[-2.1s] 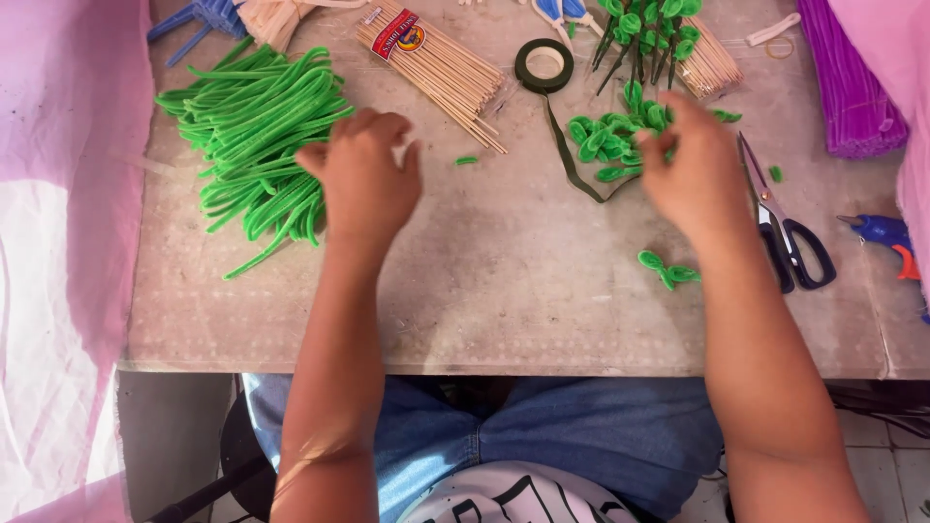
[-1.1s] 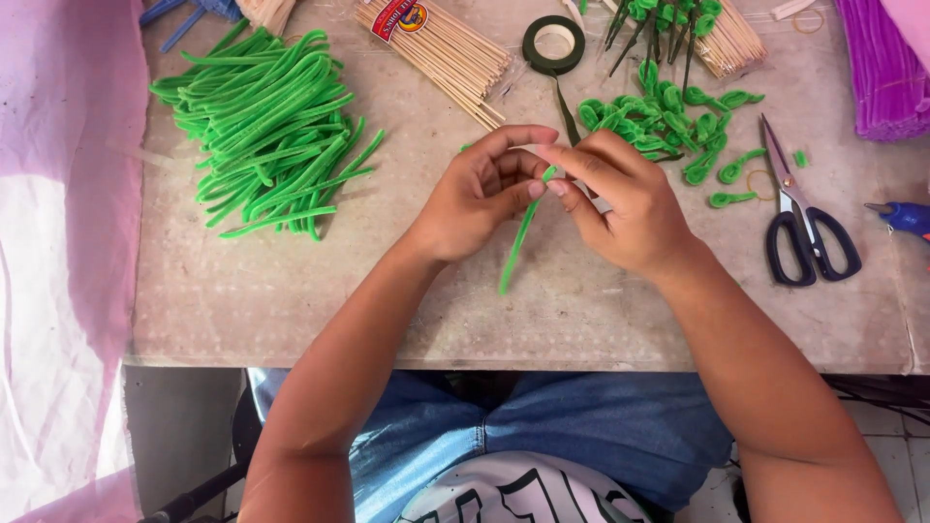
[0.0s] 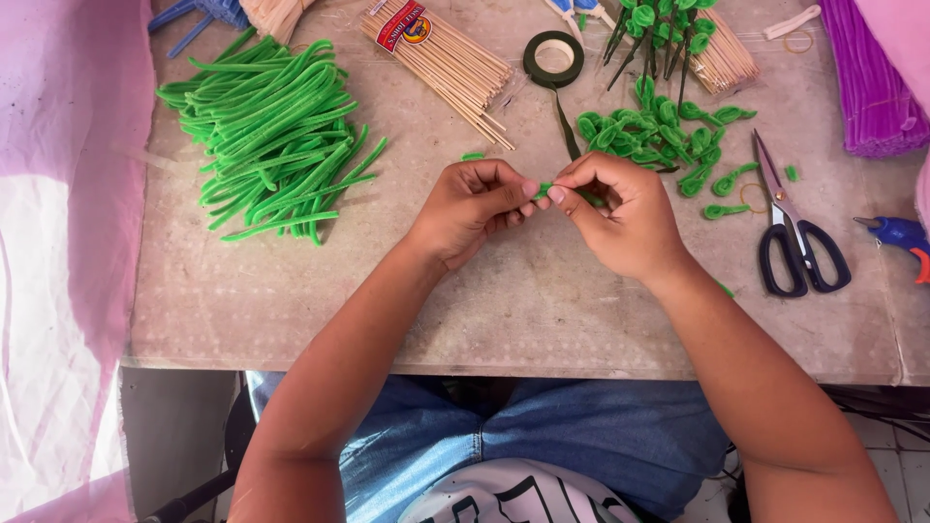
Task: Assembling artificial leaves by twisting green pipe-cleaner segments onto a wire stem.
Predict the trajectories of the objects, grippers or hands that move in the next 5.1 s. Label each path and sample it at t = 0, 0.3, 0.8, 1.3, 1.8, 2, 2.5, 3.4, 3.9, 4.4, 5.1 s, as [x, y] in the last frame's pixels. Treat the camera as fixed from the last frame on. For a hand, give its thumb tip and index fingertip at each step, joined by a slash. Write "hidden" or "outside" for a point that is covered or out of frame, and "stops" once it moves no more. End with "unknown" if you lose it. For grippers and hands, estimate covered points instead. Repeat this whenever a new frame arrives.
green pipe-cleaner segment: [546, 190] [552, 201] [594, 206] [547, 202] [547, 194] [550, 201] [562, 201] [572, 147] [575, 160] [545, 196] [556, 216]
left hand: [535, 189]/[534, 190] [536, 208]/[525, 196] [544, 193]/[547, 183] [529, 200]/[542, 201] [528, 200]/[537, 200] [534, 207]/[545, 206] [530, 174]/[539, 181] [554, 177]/[556, 166] [552, 184]/[548, 202] [528, 214]/[527, 224] [527, 224]/[522, 229]
right hand: [554, 190]/[557, 192] [556, 199]/[555, 202] [558, 192]/[554, 196] [560, 194]/[551, 203] [563, 189]/[562, 194] [562, 186]/[559, 188] [550, 195]/[544, 188] [556, 170]/[559, 174] [565, 171]/[565, 170] [551, 201]/[546, 196] [545, 216]/[551, 220]

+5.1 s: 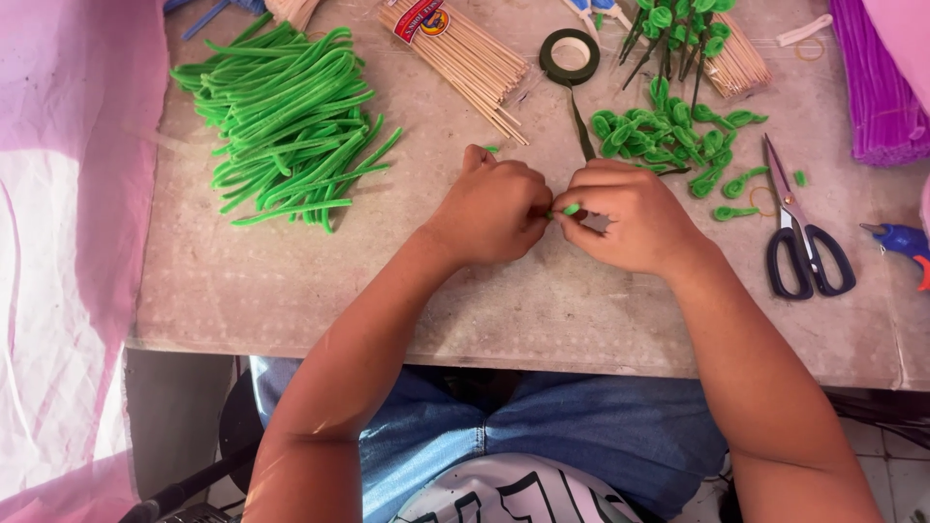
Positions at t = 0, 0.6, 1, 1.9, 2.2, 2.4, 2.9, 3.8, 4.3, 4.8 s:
green pipe-cleaner segment: [568, 211] [579, 176] [574, 197] [581, 157] [565, 154] [576, 161] [570, 176] [557, 209] [550, 200] [552, 189]
left hand: [539, 218]/[533, 224] [553, 189]/[563, 190] [546, 213]/[552, 215] [570, 149]/[578, 146] [554, 145]/[554, 156] [567, 164]/[558, 175] [559, 193]/[558, 197] [562, 233]/[562, 232] [545, 208]/[555, 204] [538, 190]/[549, 192]
right hand: [558, 211]/[564, 214] [579, 176]/[568, 172] [573, 198]/[565, 201] [574, 163]/[573, 158] [588, 155]/[585, 155] [592, 153]/[591, 154] [574, 175]/[570, 182] [564, 203]/[563, 203] [561, 198]/[570, 210] [561, 195]/[556, 197]

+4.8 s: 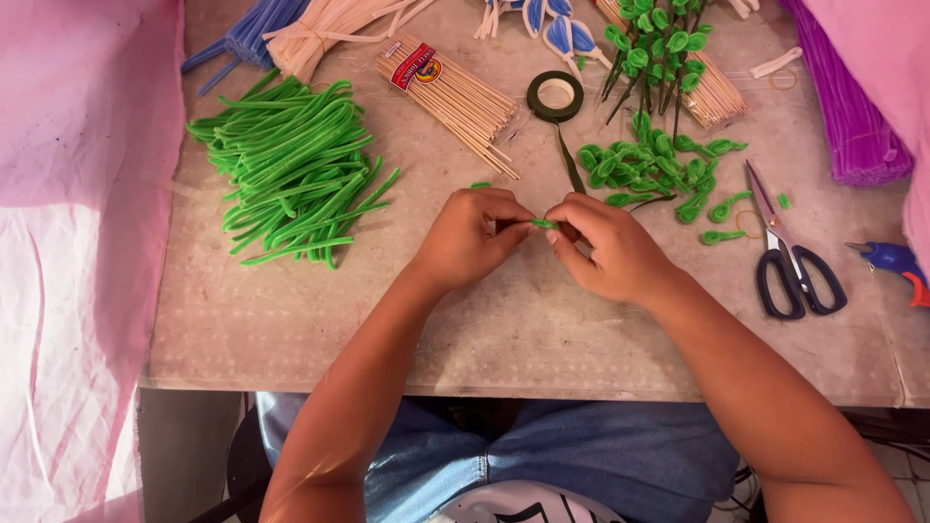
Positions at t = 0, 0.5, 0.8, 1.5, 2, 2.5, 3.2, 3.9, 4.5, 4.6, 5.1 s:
green pipe-cleaner segment: hidden hidden hidden hidden hidden [548, 214] [547, 195] [571, 250] [557, 225] [554, 224] [548, 231]
left hand: [530, 225]/[540, 227] [552, 215]/[561, 219] [538, 220]/[548, 219] [415, 180]/[419, 168] [464, 182]/[477, 176] [534, 226]/[538, 217] [517, 209]/[523, 197] [555, 229]/[560, 226] [548, 217]/[549, 220] [550, 228]/[545, 227] [550, 208]/[541, 249]
right hand: [553, 229]/[548, 231] [563, 216]/[567, 234] [563, 213]/[556, 205] [650, 166]/[656, 171] [595, 191]/[591, 175] [570, 206]/[573, 208] [602, 179]/[602, 180] [572, 203]/[573, 199] [562, 213]/[561, 220] [562, 220]/[561, 226] [556, 227]/[555, 237]

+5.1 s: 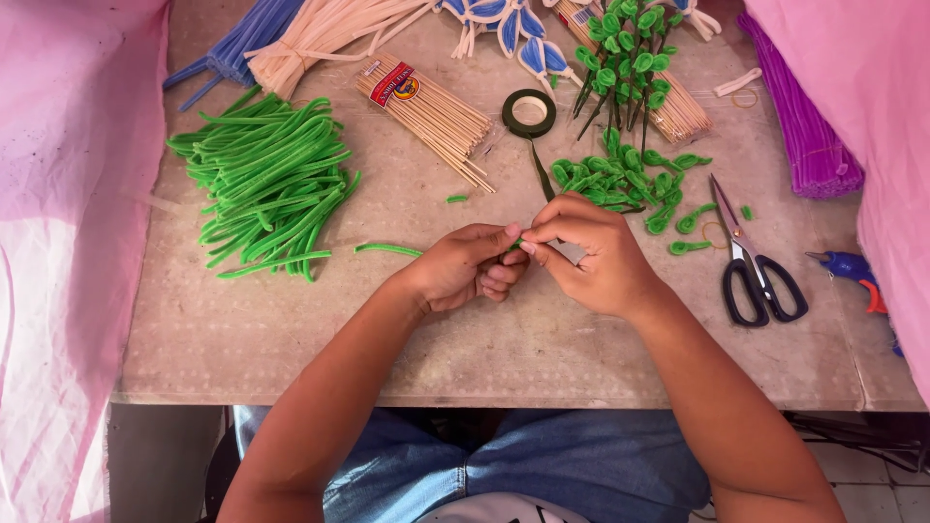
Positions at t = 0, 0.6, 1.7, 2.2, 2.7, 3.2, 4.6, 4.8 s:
green pipe-cleaner segment: [519, 243] [528, 231] [543, 256] [536, 252] [544, 216] [536, 267] [532, 225] [545, 231]
left hand: [521, 221]/[513, 260] [518, 226]/[520, 247] [515, 228]/[523, 230] [514, 223]/[523, 229] [521, 236]/[533, 243] [513, 244]/[524, 251] [534, 257]/[522, 272] [524, 256]/[523, 264]
right hand: [526, 239]/[524, 248] [535, 232]/[533, 238] [536, 236]/[530, 241] [537, 230]/[535, 218] [533, 238]/[542, 248] [536, 256]/[525, 247] [530, 243]/[531, 243] [537, 250]/[535, 248]

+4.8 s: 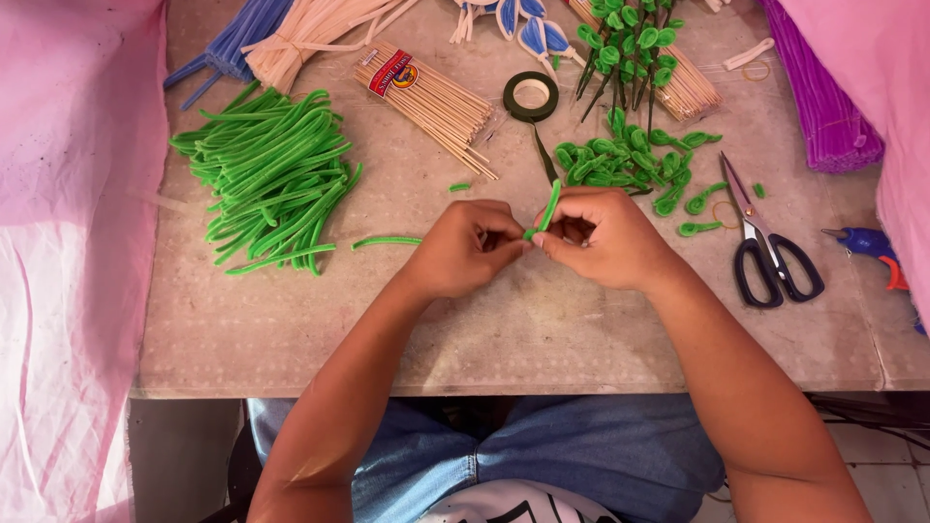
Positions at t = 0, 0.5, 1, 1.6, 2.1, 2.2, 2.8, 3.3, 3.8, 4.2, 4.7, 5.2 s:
green pipe-cleaner segment: [546, 215] [545, 193] [530, 193] [530, 194] [538, 202] [539, 202] [535, 188] [525, 206] [531, 211] [542, 221] [524, 224] [521, 244]
left hand: [526, 242]/[525, 250] [534, 201]/[539, 188] [507, 183]/[518, 180] [518, 195]/[520, 207] [520, 209]/[519, 220] [520, 206]/[518, 219] [528, 197]/[525, 202] [526, 224]/[524, 233] [527, 229]/[536, 221] [536, 238]/[543, 231] [524, 243]/[529, 242] [518, 249]/[524, 248]
right hand: [539, 236]/[537, 234] [535, 203]/[538, 200] [536, 196]/[534, 195] [540, 197]/[539, 197] [542, 208]/[539, 213] [543, 207]/[542, 211] [537, 196]/[535, 198] [528, 200]/[522, 197] [528, 217]/[530, 214] [533, 230]/[544, 224] [526, 228]/[526, 220] [531, 236]/[531, 240]

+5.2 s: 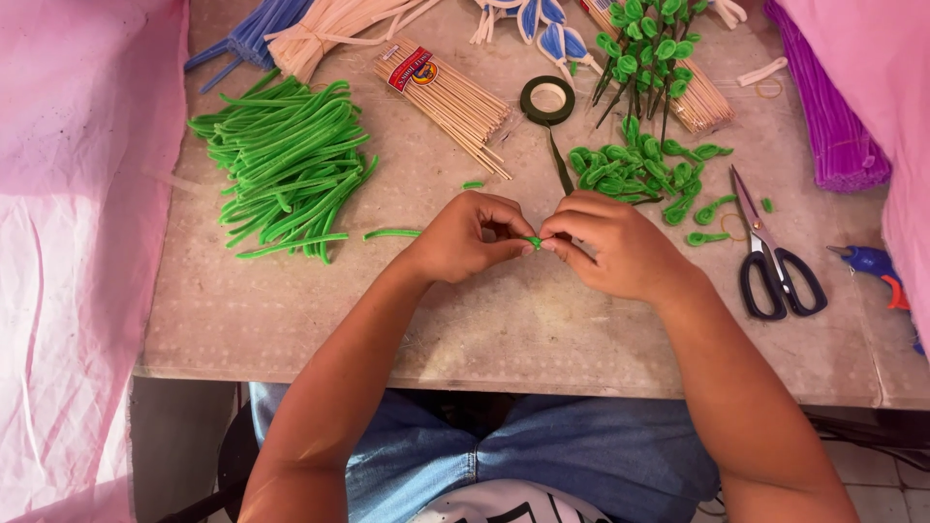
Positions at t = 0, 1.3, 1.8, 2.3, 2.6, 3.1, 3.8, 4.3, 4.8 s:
green pipe-cleaner segment: [535, 243] [522, 235] [543, 201] hidden hidden hidden hidden hidden hidden
green pipe-cleaner segment: [404, 232] [404, 232] [404, 232] [500, 232] [481, 265] [546, 240] [572, 225] [572, 227] [550, 224]
left hand: [531, 247]/[537, 247] [516, 239]/[519, 243] [495, 220]/[496, 216] [492, 235]/[491, 233] [522, 231]/[523, 232] [530, 213]/[531, 209] [531, 233]/[524, 222] [540, 224]/[533, 250] [533, 211]/[529, 246]
right hand: [546, 235]/[545, 239] [541, 233]/[542, 238] [561, 209]/[557, 218] [557, 215]/[553, 193] [533, 223]/[527, 221] [539, 210]/[542, 208] [546, 228]/[551, 224] [549, 234]/[553, 235] [556, 225]/[561, 227]

